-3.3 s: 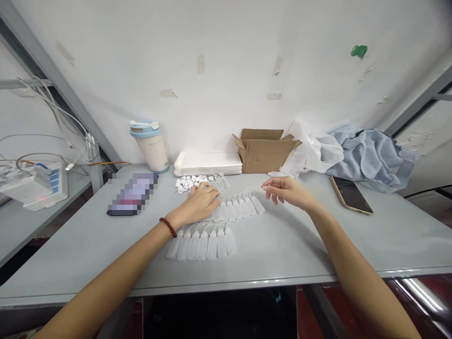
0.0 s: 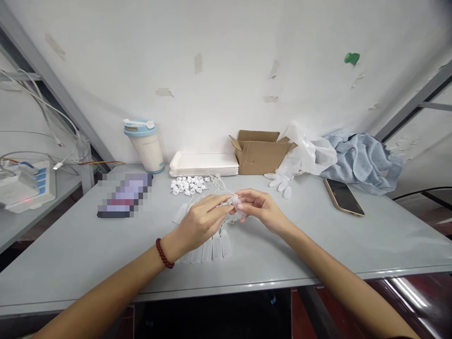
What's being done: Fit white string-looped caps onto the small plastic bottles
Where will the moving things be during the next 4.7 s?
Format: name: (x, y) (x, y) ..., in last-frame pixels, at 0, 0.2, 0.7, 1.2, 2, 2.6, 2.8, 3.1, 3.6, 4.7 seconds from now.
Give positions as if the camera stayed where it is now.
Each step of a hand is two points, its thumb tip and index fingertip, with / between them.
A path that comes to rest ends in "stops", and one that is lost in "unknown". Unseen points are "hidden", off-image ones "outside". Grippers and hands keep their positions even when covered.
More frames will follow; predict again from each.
small translucent plastic bottle: (237, 204) (238, 206) (232, 209) (231, 207) (236, 218) (237, 245) stops
white string-looped cap: (233, 199) (234, 201) (228, 204) (228, 203) (234, 205) (235, 232) stops
left hand: (224, 212)/(236, 212) (228, 208)/(234, 208) (232, 207)/(233, 215) (229, 207)/(231, 220) (236, 224)/(237, 212) (239, 258)/(237, 243) (237, 254)/(234, 242) (236, 254)/(230, 245) (226, 217)/(224, 215) (215, 179)/(223, 171)
right hand: (240, 207)/(233, 197) (239, 206)/(235, 198) (232, 215)/(229, 206) (234, 215)/(224, 201) (233, 212)/(237, 207) (244, 233)/(241, 241) (245, 233)/(239, 240) (244, 233)/(237, 241) (247, 219)/(246, 227) (278, 196)/(283, 199)

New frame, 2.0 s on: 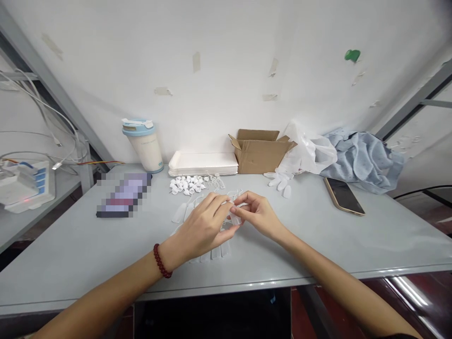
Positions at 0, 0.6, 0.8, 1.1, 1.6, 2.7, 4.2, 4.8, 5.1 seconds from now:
small translucent plastic bottle: (234, 218) (235, 245) stops
white string-looped cap: (232, 204) (234, 232) stops
small translucent plastic bottle: hidden hidden hidden hidden hidden (286, 189) (236, 203) (235, 218) (231, 221)
white string-looped cap: hidden hidden hidden hidden hidden (217, 175) (225, 203) (229, 206) (228, 210)
left hand: (235, 223)/(236, 212) (238, 258)/(236, 242) (236, 253)/(233, 241) (234, 253)/(229, 244) (225, 217)/(223, 215) (214, 179)/(222, 170) (224, 209)/(228, 207) (232, 211)/(231, 211) (234, 214)/(228, 218)
right hand: (231, 211)/(236, 207) (243, 232)/(240, 241) (243, 232)/(237, 239) (242, 233)/(236, 240) (245, 219)/(245, 226) (277, 196)/(282, 198) (240, 207)/(242, 202) (238, 219)/(231, 223) (231, 229)/(226, 219)

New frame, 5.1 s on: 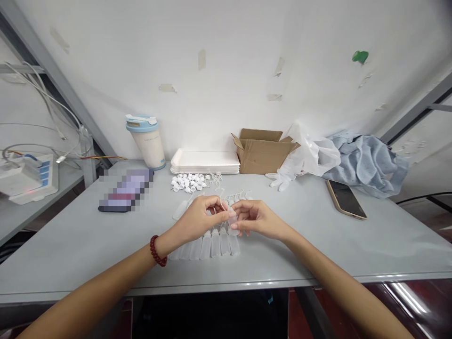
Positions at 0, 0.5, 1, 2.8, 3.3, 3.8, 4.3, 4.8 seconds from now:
small translucent plastic bottle: (232, 219) (235, 219) (245, 249) (243, 244) stops
white string-looped cap: (229, 209) (236, 204) (244, 235) (238, 230) stops
left hand: (235, 213)/(229, 217) (237, 230)/(242, 207) (250, 264)/(249, 242) unknown
right hand: (232, 228)/(227, 217) (234, 216)/(232, 213) (246, 248)/(252, 251) (246, 243)/(251, 244) (246, 243)/(253, 244) (260, 210)/(262, 217) (289, 187)/(280, 182) (286, 192)/(282, 186)

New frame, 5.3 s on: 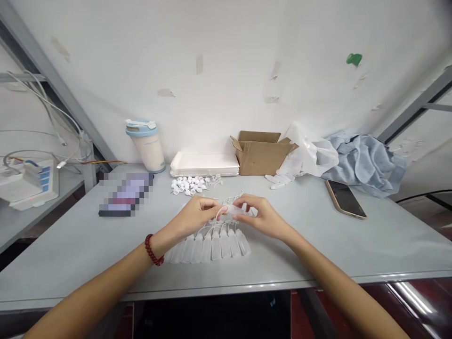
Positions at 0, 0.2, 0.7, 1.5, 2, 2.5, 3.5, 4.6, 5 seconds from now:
small translucent plastic bottle: (234, 210) (231, 212) (230, 213) (232, 213) (232, 213) (235, 213) (232, 220) (258, 246) (254, 248)
white string-looped cap: (222, 208) (223, 208) (225, 206) (227, 207) (225, 207) (230, 202) (232, 206) hidden hidden
left hand: (228, 207)/(218, 221) (227, 209)/(218, 222) (226, 206)/(226, 209) (228, 211)/(234, 208) (230, 211)/(232, 216) (229, 211)/(230, 207) (227, 222)/(235, 208) (260, 254)/(255, 239) (256, 254)/(249, 241)
right hand: (234, 215)/(233, 210) (231, 219)/(229, 215) (231, 219)/(229, 215) (232, 220)/(229, 214) (232, 221)/(227, 202) (235, 214)/(227, 205) (236, 217)/(223, 209) (258, 239)/(260, 243) (256, 242)/(258, 244)

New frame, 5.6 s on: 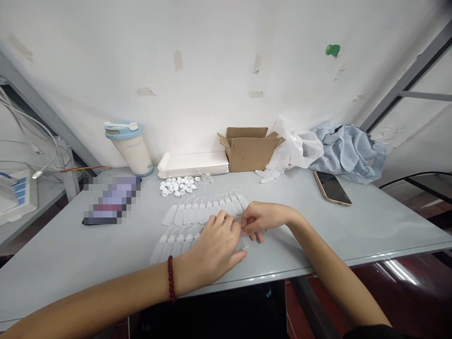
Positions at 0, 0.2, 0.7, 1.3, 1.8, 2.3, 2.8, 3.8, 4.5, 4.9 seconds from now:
small translucent plastic bottle: hidden hidden (267, 179) (267, 182) (238, 194) (226, 206) (227, 205) (231, 212) stops
white string-looped cap: hidden hidden (209, 177) (213, 179) (218, 194) (221, 202) (222, 201) (228, 201) stops
left hand: (244, 252)/(237, 239) (243, 242)/(234, 226) (209, 182)/(206, 188) (211, 180)/(209, 185) (216, 193)/(215, 200) (217, 208)/(218, 211) (217, 209)/(220, 208) (219, 214)/(229, 206) (228, 221)/(230, 200) (228, 221)/(232, 199)
right hand: (244, 237)/(247, 238) (245, 233)/(249, 235) (267, 181)/(264, 178) (269, 185)/(264, 181) (238, 195)/(237, 194) (226, 212)/(222, 203) (226, 210)/(223, 201) (226, 212)/(229, 202) (229, 205)/(229, 201) (230, 204)/(222, 202)

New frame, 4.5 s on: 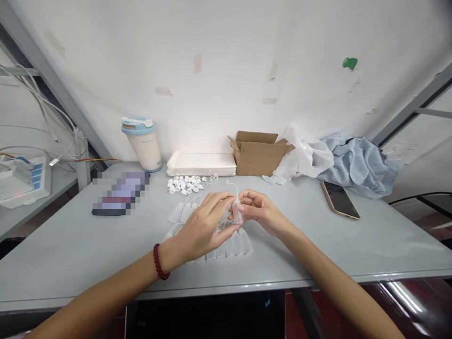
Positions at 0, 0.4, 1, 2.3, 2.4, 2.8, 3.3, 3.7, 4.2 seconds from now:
small translucent plastic bottle: (237, 214) (235, 215) (237, 220) (255, 243) stops
white string-looped cap: (236, 201) (235, 201) (236, 205) hidden hidden hidden (248, 230) stops
left hand: (235, 223)/(240, 203) (235, 223)/(242, 201) (240, 229)/(242, 209) (259, 252)/(253, 241) (258, 252)/(252, 242) (256, 255)/(250, 241) (222, 186)/(221, 183) (217, 178)/(217, 181) (214, 175)/(216, 178)
right hand: (239, 207)/(238, 203) (239, 206)/(231, 204) (238, 210)/(229, 210) (262, 240)/(263, 242) (262, 242)/(264, 243) (261, 242)/(264, 243) (269, 181)/(267, 181) (265, 187)/(261, 179) (267, 186)/(264, 181)

